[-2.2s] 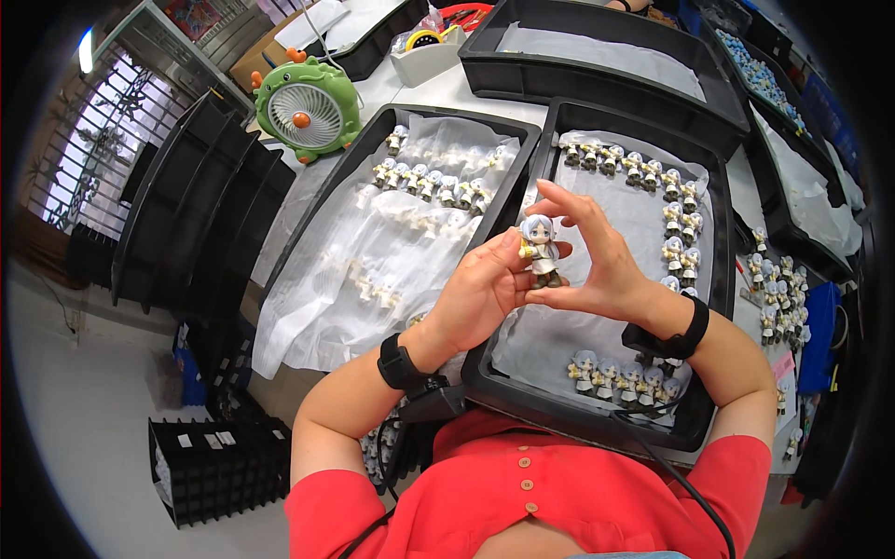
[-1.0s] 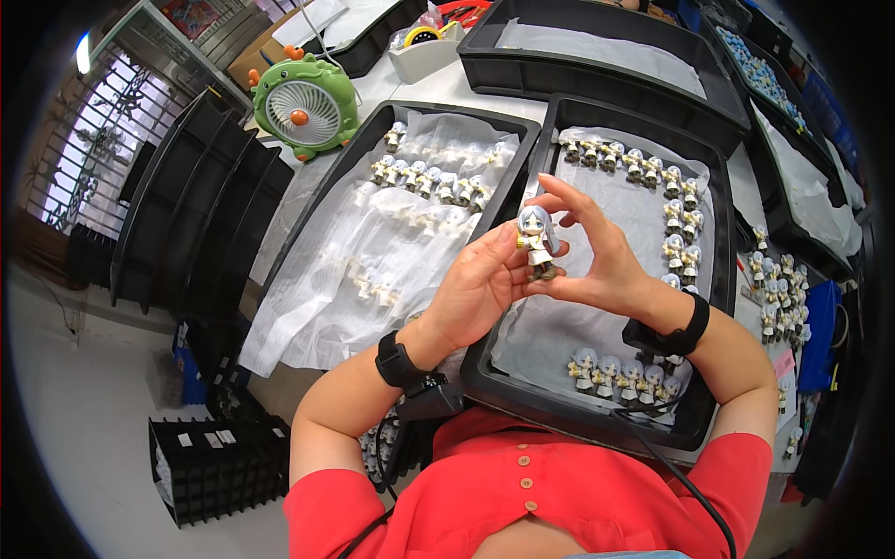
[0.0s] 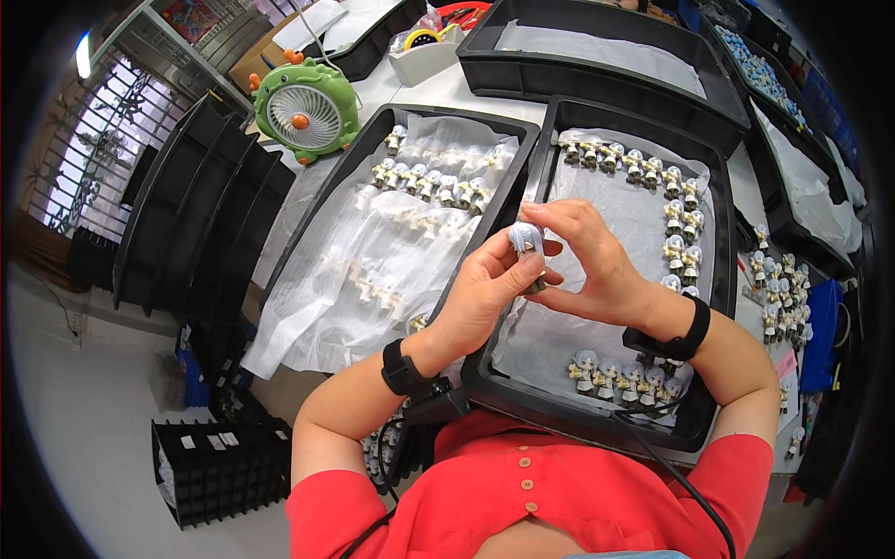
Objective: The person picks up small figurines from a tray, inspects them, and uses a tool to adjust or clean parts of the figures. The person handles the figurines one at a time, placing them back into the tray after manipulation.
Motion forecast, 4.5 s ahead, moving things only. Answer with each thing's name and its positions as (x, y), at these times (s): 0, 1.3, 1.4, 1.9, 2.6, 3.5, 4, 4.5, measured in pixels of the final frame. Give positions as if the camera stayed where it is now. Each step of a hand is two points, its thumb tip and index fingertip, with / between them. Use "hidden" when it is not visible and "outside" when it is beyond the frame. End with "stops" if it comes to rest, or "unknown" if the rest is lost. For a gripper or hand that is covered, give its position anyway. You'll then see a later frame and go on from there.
left hand: (536, 254)/(546, 231) (543, 262)/(547, 232) (543, 262)/(547, 233) (545, 264)/(548, 231) (549, 277)/(543, 226) (523, 265)/(554, 219) (513, 258)/(553, 216) (514, 261)/(553, 218)

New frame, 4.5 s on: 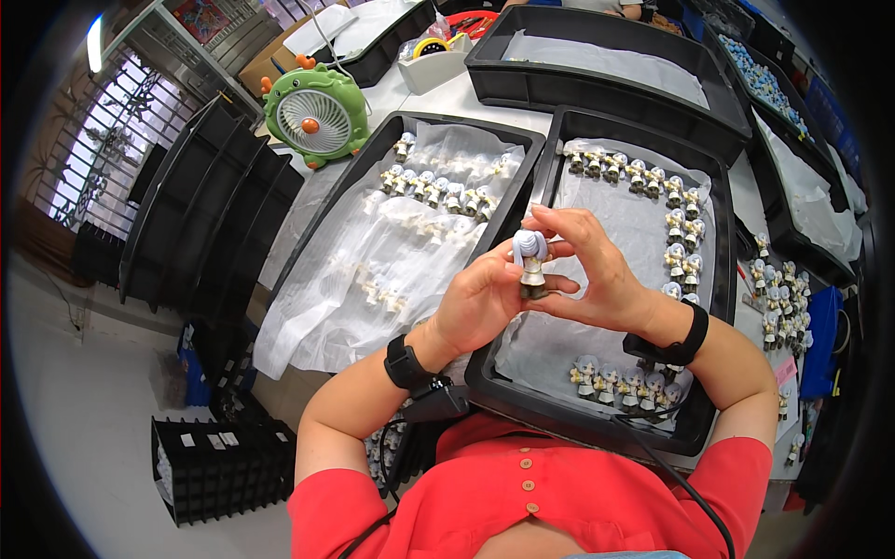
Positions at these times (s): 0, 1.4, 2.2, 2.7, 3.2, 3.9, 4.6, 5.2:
small white-haired figurine: (531, 263) (534, 263) (531, 268) (542, 262) (488, 226) (413, 143) (416, 146) (419, 149)
left hand: (518, 266)/(557, 225) (508, 230)/(557, 233) (539, 258)/(548, 237) (543, 261)/(548, 235) (483, 233)/(487, 202) (419, 147)/(407, 143) (429, 125)/(418, 109) (577, 384)/(588, 356)
right hand: (541, 296)/(534, 212) (539, 301)/(531, 215) (538, 306)/(526, 224) (543, 303)/(534, 222) (550, 283)/(551, 197) (568, 240)/(573, 164) (573, 199)/(580, 146) (606, 165)/(606, 134)

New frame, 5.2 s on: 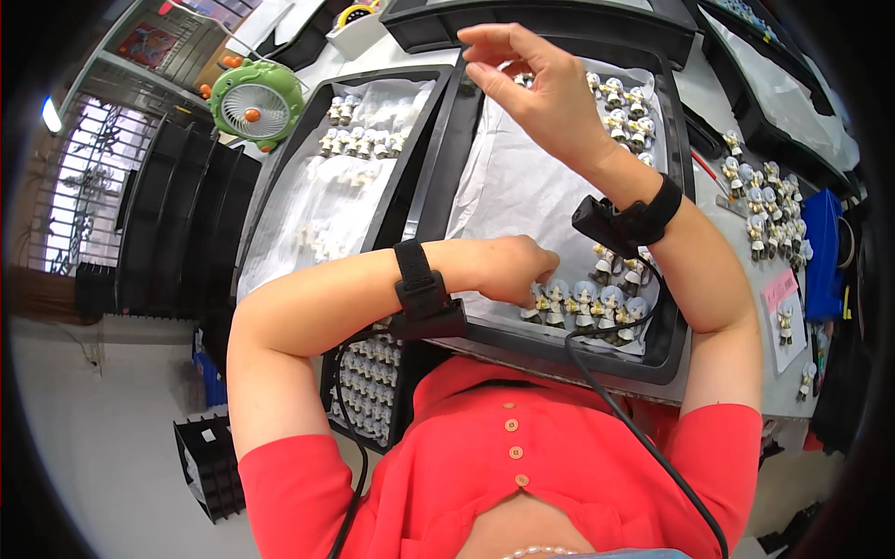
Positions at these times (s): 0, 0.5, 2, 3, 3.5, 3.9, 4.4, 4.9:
small white-haired figurine: (534, 300) (479, 205) (417, 154) (415, 150) (412, 150) (418, 160) (411, 170) (413, 171)
left hand: (527, 309)/(539, 279) (477, 209)/(472, 187) (396, 149)/(421, 120) (400, 152)/(414, 118) (397, 150)/(412, 119) (421, 162)/(430, 121) (428, 167)/(420, 115) (432, 168)/(426, 118)
right hand: (475, 66)/(467, 38) (454, 119)/(450, 106) (451, 162)/(441, 144) (459, 152)/(439, 151) (447, 186)/(450, 151) (448, 211)/(453, 163) (449, 193)/(452, 161) (447, 186)/(451, 162)

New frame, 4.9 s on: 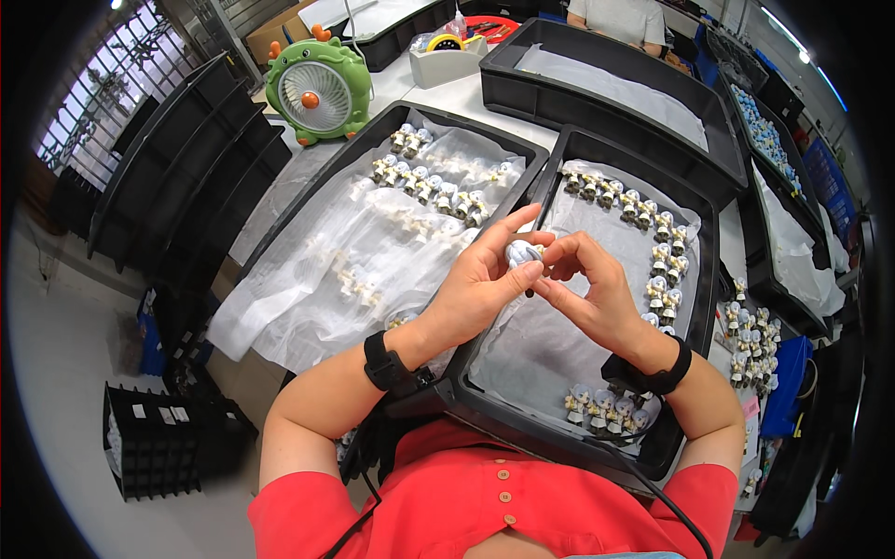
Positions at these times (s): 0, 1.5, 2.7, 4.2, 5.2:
small white-haired figurine: (526, 263) (535, 259) (535, 253) (535, 252) (530, 244)
left hand: (540, 265)/(538, 208) (538, 276)/(540, 207) (508, 225)/(535, 207) (519, 232)/(535, 207) (515, 224)/(529, 203)
right hand: (538, 283)/(550, 262) (553, 265)/(552, 251) (538, 300)/(547, 229) (540, 295)/(544, 229) (543, 285)/(548, 222)

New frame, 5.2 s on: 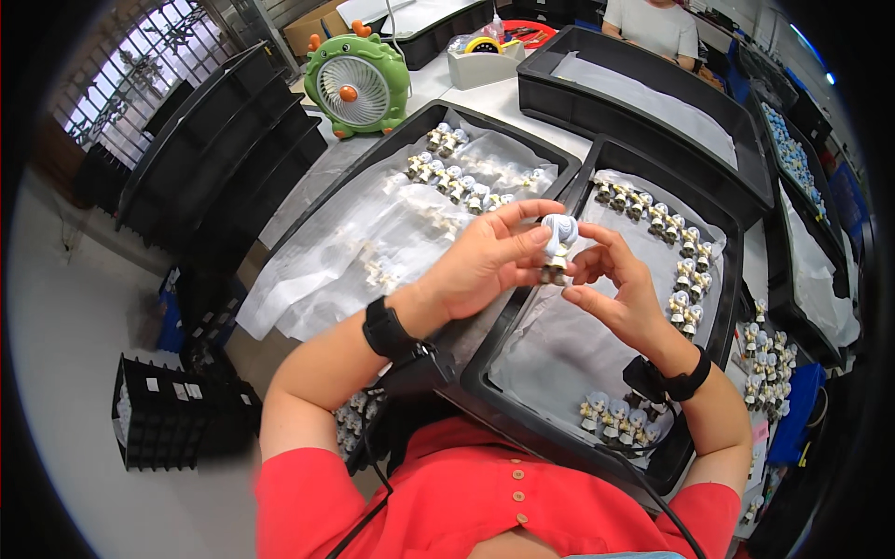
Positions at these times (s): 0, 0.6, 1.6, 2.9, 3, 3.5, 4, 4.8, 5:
small white-haired figurine: (558, 249) (471, 137) (466, 146) stops
small white-haired figurine: (593, 411) (593, 411) (593, 411) (559, 261) (559, 259) (562, 245) stops
left hand: (545, 227)/(559, 208) (466, 136)/(470, 122) (577, 237)/(581, 224) (549, 269)/(546, 236) (551, 268)/(547, 235) (548, 253)/(551, 215) (544, 244)/(553, 209) stops
right hand: (568, 290)/(577, 228) (585, 266)/(581, 239) (596, 232)/(592, 219) (575, 253)/(567, 240) (574, 254)/(565, 242) (574, 278)/(570, 248) (566, 287)/(576, 248) (570, 281)/(578, 242) (570, 280)/(582, 240)

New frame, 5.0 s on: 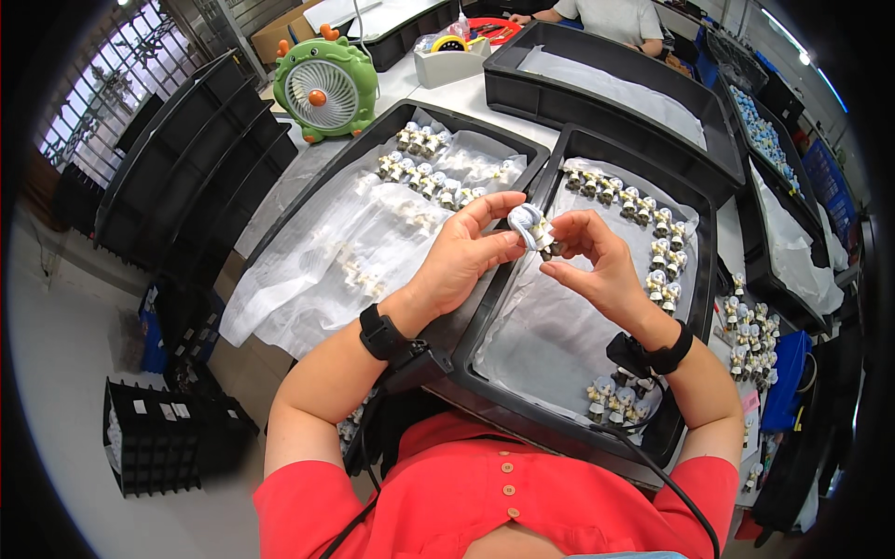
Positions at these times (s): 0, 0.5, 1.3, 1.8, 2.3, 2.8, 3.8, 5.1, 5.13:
small white-haired figurine: (534, 232) (534, 231) (536, 226) (538, 228) (538, 233) (537, 239) (475, 169) (483, 157) (483, 157)
left hand: (518, 234)/(523, 197) (521, 239)/(524, 196) (513, 218)/(525, 195) (515, 220)/(525, 198) (517, 221)/(524, 203) (520, 222)/(527, 208) (489, 178)/(489, 145) (508, 273)/(515, 262) (511, 311)/(521, 299)
right hand: (547, 266)/(556, 225) (547, 266)/(554, 233) (562, 247)/(550, 224) (565, 240)/(548, 218) (569, 238)/(543, 225) (565, 238)/(539, 228) (553, 255)/(541, 226) (583, 207)/(572, 193) (580, 208)/(568, 194)

